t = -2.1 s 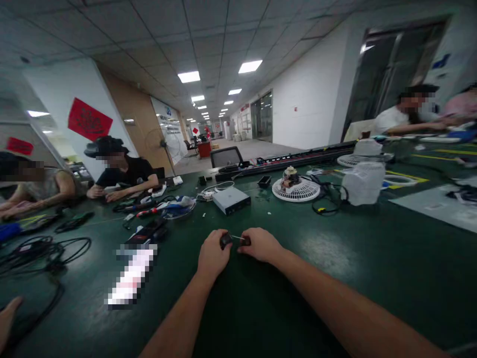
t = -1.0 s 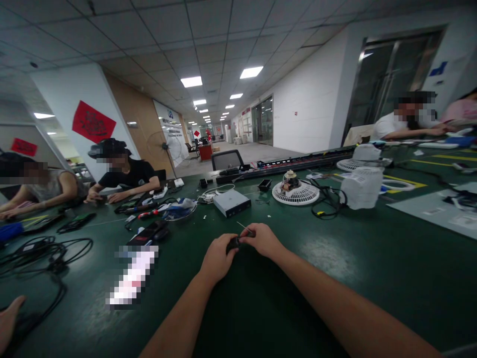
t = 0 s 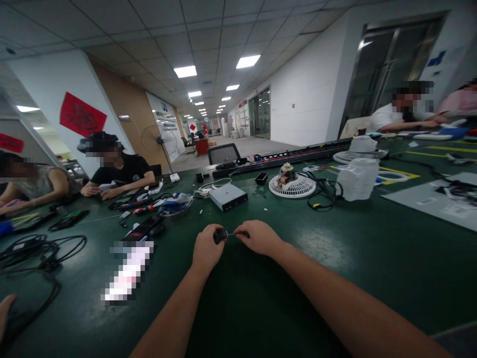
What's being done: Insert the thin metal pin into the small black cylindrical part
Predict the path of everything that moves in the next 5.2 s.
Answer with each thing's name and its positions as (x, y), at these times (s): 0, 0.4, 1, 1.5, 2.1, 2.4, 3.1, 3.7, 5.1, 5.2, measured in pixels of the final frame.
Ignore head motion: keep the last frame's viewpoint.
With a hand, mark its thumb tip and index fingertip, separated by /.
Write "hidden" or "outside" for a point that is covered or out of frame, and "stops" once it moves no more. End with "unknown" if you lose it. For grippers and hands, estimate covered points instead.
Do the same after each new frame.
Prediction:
left hand: (223, 239)/(223, 230) (225, 241)/(228, 233) (225, 242)/(229, 234) (227, 242)/(232, 233) (228, 244)/(234, 233) (225, 241)/(230, 229) (227, 241)/(231, 230) (230, 243)/(234, 231) (226, 242)/(230, 234) (225, 242)/(230, 234)
right hand: (239, 235)/(234, 234) (241, 236)/(236, 236) (241, 238)/(236, 239) (242, 234)/(238, 236) (244, 236)/(244, 239) (245, 232)/(247, 235) (238, 236)/(236, 234) (237, 232)/(241, 235) (242, 237)/(240, 241) (241, 238)/(240, 240)

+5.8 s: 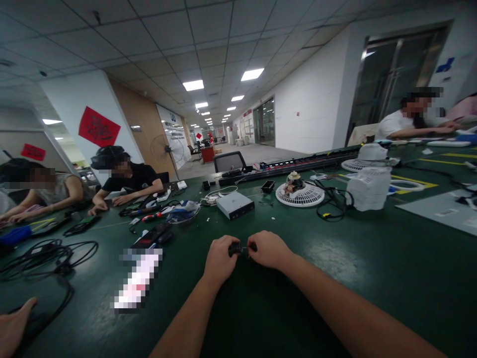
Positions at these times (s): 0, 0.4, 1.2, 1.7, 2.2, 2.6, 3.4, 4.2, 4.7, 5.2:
thin metal pin tool with dark handle: (251, 246) (251, 239) (248, 236) (249, 240) (248, 238) (249, 244) (249, 244) (251, 243) (253, 238) (253, 235)
right hand: (250, 249)/(250, 251) (247, 246)/(252, 247) (245, 243)/(241, 242) (244, 245)/(247, 245) (247, 240)/(245, 239) (249, 245)/(246, 245) (248, 248)/(245, 248) (253, 247)/(252, 248) (248, 249)/(246, 249) (245, 246)/(244, 245)

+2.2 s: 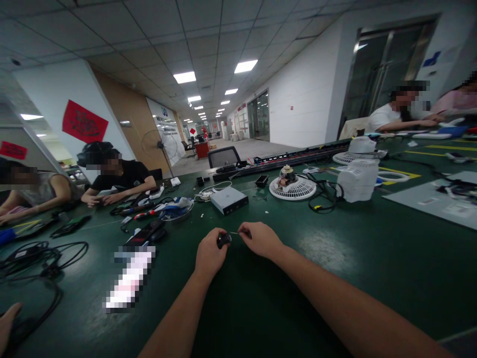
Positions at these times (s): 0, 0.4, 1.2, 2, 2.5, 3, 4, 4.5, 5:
small black plastic part: (224, 240) (226, 243) (229, 243) (226, 241) (232, 247) (230, 245) (230, 242) stops
left hand: (227, 244)/(228, 236) (228, 246)/(231, 238) (230, 248)/(234, 240) (228, 246)/(230, 238) (234, 251)/(238, 243) (233, 250)/(236, 240) (234, 247)/(235, 240) stops
right hand: (242, 235)/(239, 234) (244, 240)/(240, 240) (242, 243)/(240, 243) (248, 242)/(247, 243) (242, 244)/(241, 244) (240, 241)/(238, 240) stops

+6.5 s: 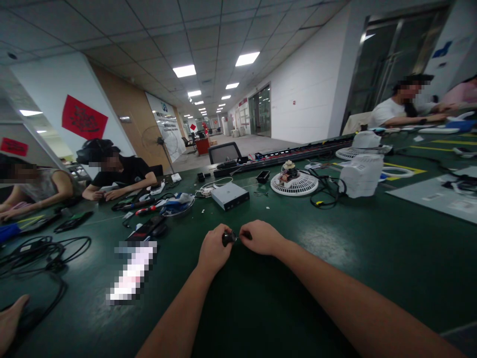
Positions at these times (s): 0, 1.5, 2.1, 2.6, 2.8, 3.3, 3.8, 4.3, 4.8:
left hand: (230, 242)/(232, 235) (230, 242)/(237, 231) (229, 242)/(236, 232) (226, 238)/(229, 228) (227, 238)/(230, 229) (230, 240)/(235, 234) (233, 242)/(238, 233) stops
right hand: (243, 238)/(242, 240) (242, 237)/(242, 241) (240, 238)/(237, 239) (243, 235)/(235, 234) (240, 236)/(239, 234) (237, 236)/(236, 238) (239, 236)/(240, 235) (239, 239)/(239, 240) (239, 236)/(240, 236)

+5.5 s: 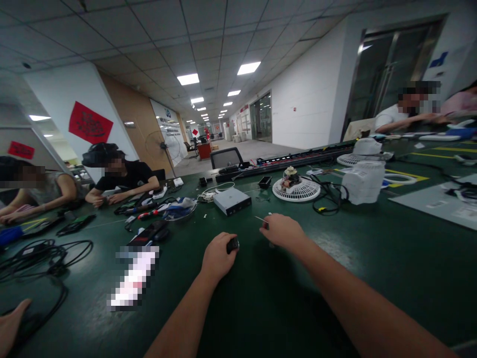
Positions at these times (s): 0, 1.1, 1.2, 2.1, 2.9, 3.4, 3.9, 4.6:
thin metal pin tool with dark handle: (264, 223) (251, 228) (249, 229) (245, 234) stops
right hand: (261, 230)/(266, 232) (243, 244)/(243, 244) (243, 244)/(242, 246) (246, 240)/(243, 234) (247, 241)/(243, 242) (247, 237)/(241, 238) (248, 236)/(244, 238) (248, 239)/(245, 241)

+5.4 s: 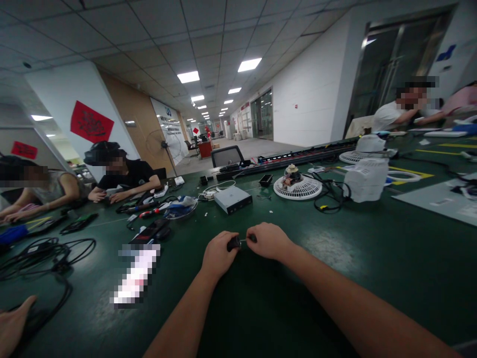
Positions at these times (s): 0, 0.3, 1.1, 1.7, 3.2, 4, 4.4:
small black plastic part: (234, 243) (233, 242) (228, 239) (233, 240) (226, 237) (231, 242) (232, 241)
thin metal pin tool with dark handle: (250, 239) (250, 240) (246, 235) (246, 228) (247, 232) (248, 240) (249, 234)
left hand: (237, 247)/(240, 235) (236, 246)/(240, 235) (231, 244)/(231, 231) (236, 244)/(239, 232) (230, 242)/(230, 231) (234, 246)/(237, 235) (236, 245)/(239, 232)
right hand: (249, 240)/(250, 242) (247, 240)/(249, 244) (243, 246)/(243, 241) (243, 235)/(236, 233) (247, 233)/(244, 233) (248, 242)/(243, 242) (249, 239)/(244, 239)

